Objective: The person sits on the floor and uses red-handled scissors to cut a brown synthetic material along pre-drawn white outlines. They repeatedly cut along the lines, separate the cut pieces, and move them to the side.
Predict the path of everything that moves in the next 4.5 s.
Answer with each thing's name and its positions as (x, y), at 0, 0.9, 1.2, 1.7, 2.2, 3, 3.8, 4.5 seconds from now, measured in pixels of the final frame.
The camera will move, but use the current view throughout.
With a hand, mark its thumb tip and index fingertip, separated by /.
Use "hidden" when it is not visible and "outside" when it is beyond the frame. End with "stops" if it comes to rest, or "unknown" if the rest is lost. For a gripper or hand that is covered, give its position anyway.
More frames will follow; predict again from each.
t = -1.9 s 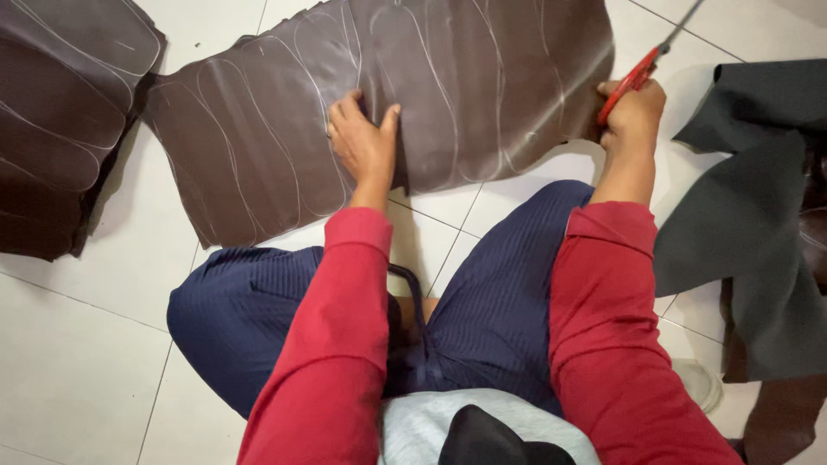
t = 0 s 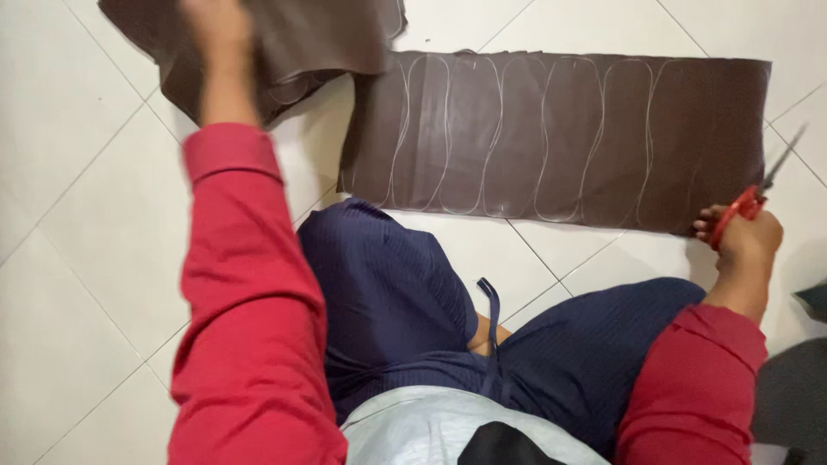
red-handled scissors: (757, 196) (652, 182) (648, 182) (526, 273) (505, 284) (509, 256) (503, 259) (507, 240)
large brown sheet with white outlines: (556, 139) (545, 143) (546, 146) (535, 159) (521, 160) (510, 179) (501, 180) (502, 183)
right hand: (720, 208)/(718, 208) (641, 206)/(664, 206) (635, 205)/(660, 205) (525, 273)/(513, 290) (509, 286)/(478, 303) (504, 253)/(490, 284) (497, 258)/(484, 292) (504, 240)/(486, 272)

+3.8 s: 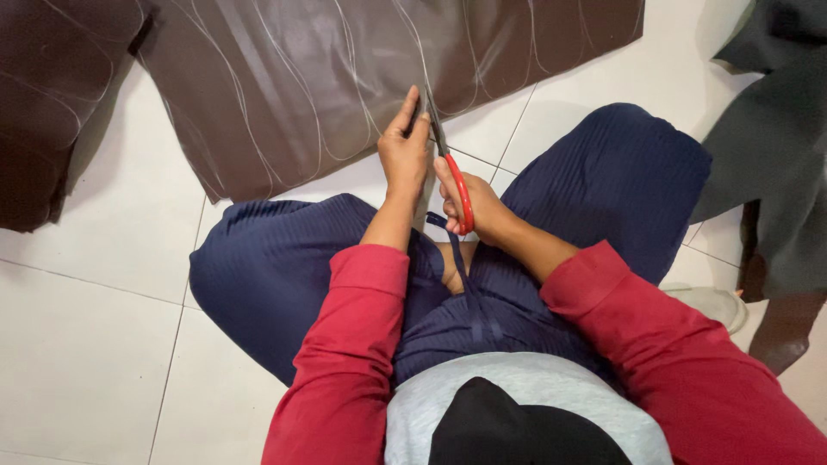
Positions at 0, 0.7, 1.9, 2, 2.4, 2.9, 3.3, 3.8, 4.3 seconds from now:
red-handled scissors: (446, 155) (440, 134) (438, 107) (439, 105) (443, 104) (444, 75) (442, 62) (434, 52) (425, 39)
large brown sheet with white outlines: (401, 71) (403, 73) (401, 72) (401, 70) (398, 69) (396, 54) (400, 53) (402, 49) (398, 47)
left hand: (426, 114)/(411, 88) (429, 118)/(412, 91) (422, 120)/(409, 93) (422, 121)/(407, 93) (419, 121)/(403, 93) (419, 115)/(400, 88) (420, 114)/(399, 86) (408, 118)/(393, 90) (406, 118)/(391, 90)
right hand: (440, 158)/(445, 198) (437, 135)/(436, 177) (440, 100)/(436, 150) (440, 101)/(437, 150) (443, 99)/(447, 149) (445, 74)/(454, 123) (441, 56)/(458, 106) (431, 50)/(450, 100) (422, 40)/(441, 91)

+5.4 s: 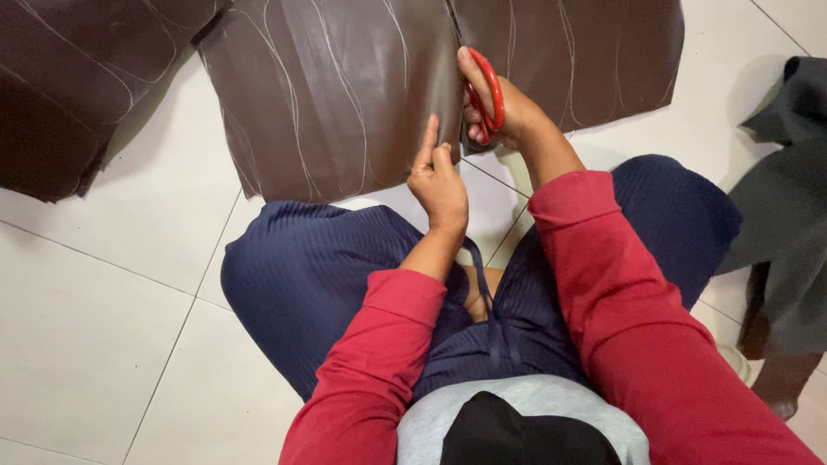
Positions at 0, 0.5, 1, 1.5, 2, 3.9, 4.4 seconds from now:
red-handled scissors: (467, 52) (462, 51) (462, 11) outside (443, 58) outside (494, 189)
large brown sheet with white outlines: (446, 78) (443, 77) (450, 65) (556, 26) (559, 28) (455, 43) (457, 65)
brown cut panel with white outlines: hidden hidden hidden (331, 81) (329, 82) hidden (68, 62)
right hand: (463, 49)/(470, 102) (457, 53)/(462, 106) outside/(439, 60) outside/(464, 45) (429, 69)/(456, 72) (659, 12)/(686, 13) (497, 185)/(479, 220)

